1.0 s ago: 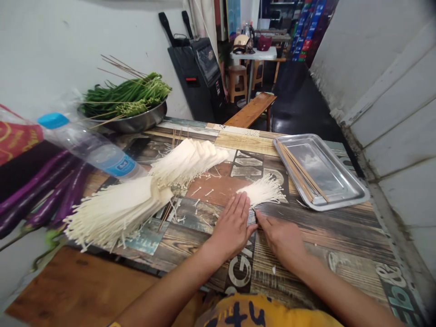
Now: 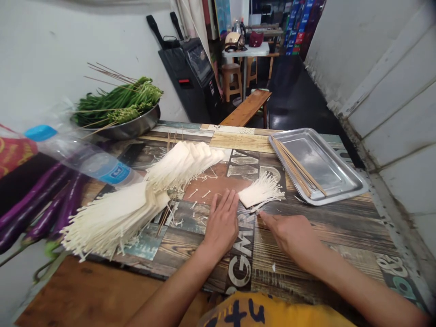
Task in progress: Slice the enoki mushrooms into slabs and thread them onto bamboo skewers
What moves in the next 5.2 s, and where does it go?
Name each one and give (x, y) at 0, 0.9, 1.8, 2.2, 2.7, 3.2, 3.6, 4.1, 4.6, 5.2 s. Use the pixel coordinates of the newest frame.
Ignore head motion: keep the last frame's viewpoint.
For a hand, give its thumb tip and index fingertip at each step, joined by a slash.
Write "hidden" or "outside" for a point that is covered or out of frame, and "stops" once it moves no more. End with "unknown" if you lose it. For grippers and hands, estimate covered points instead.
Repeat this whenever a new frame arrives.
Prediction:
enoki mushroom slab: (260, 192) (260, 192) (260, 192) (261, 190) (260, 189) (260, 193) (260, 189) (260, 188) (245, 145) (247, 148)
bamboo skewer: (255, 210) (254, 211) (254, 209) (250, 206) (284, 190) (275, 196) (279, 208) (274, 201) (257, 153) (263, 162)
left hand: (233, 212)/(240, 195) (233, 215)/(244, 200) (234, 215)/(245, 199) (234, 214)/(244, 200) (231, 204)/(235, 185) (255, 197)/(252, 178) (274, 209)/(269, 187) (275, 208)/(269, 187) (223, 217)/(235, 207) (226, 218)/(241, 207)
right hand: (274, 226)/(261, 214) (270, 222)/(264, 222) (269, 224)/(258, 213) (263, 220)/(254, 209) (300, 207)/(287, 202) (277, 207)/(272, 204) (292, 234)/(284, 223) (281, 219)/(278, 209) (266, 168)/(264, 160) (296, 161)/(298, 162)

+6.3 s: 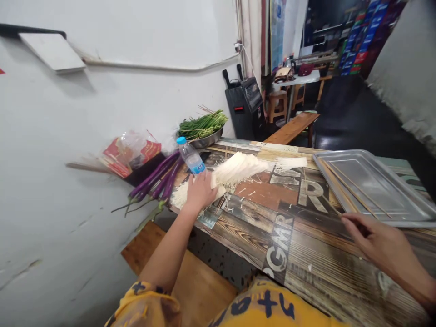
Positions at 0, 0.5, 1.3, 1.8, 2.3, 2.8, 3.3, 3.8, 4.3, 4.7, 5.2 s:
enoki mushroom slab: (199, 189) (203, 182) (247, 170) (302, 218) (298, 211) stops
bamboo skewer: (332, 207) (311, 222) (346, 217) (340, 248) (328, 254) (326, 254) (324, 254) (321, 252) (321, 250) (319, 248) (317, 246)
left hand: (218, 185)/(212, 173) (208, 169)/(205, 173) (255, 180)/(246, 181) (314, 235)/(313, 207) (298, 221)/(299, 203) stops
right hand: (345, 223)/(341, 219) (330, 242)/(322, 238) (370, 243)/(357, 238) (368, 296)/(356, 276) (360, 313)/(345, 281) (359, 320)/(343, 285) (356, 319)/(339, 283) (355, 317)/(339, 281) (354, 316)/(336, 276) (349, 313)/(329, 270) (344, 306)/(325, 266)

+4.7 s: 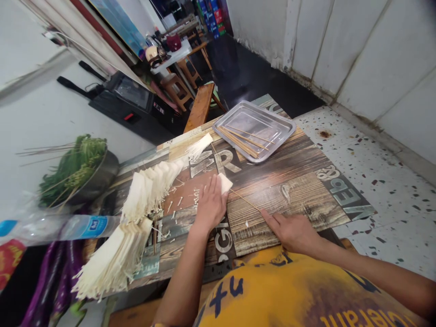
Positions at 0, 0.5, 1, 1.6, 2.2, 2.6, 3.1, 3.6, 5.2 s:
enoki mushroom slab: (223, 185) (222, 184) (222, 184) (222, 184) (222, 184) (221, 184) (215, 184) (216, 185) (274, 183)
bamboo skewer: (248, 201) (246, 200) (243, 200) (239, 198) (236, 196) (234, 195) (230, 191) (226, 192) (314, 178)
right hand: (280, 228)/(261, 210) (276, 227)/(258, 210) (268, 222)/(252, 207) (260, 221)/(248, 205) (254, 220)/(244, 205) (248, 217)/(238, 203) (243, 205)/(238, 195) (242, 205)/(237, 196) (281, 128)/(284, 122)

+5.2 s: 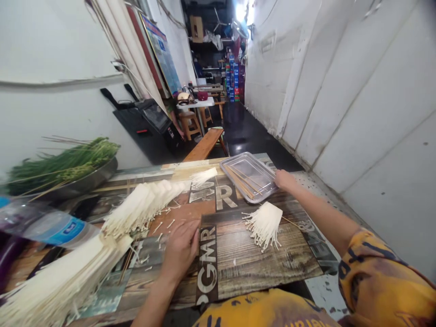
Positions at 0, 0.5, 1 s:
left hand: (198, 231)/(203, 221) (234, 193)/(236, 192) (231, 184)/(232, 190)

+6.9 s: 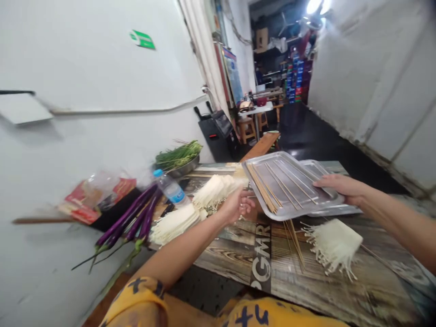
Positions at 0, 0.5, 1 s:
rectangular metal tray: (290, 184) (268, 175) hidden
bunch of bamboo skewers: (263, 187) (263, 187) (252, 171)
left hand: (246, 187)/(254, 198) (252, 185)/(254, 185) unknown

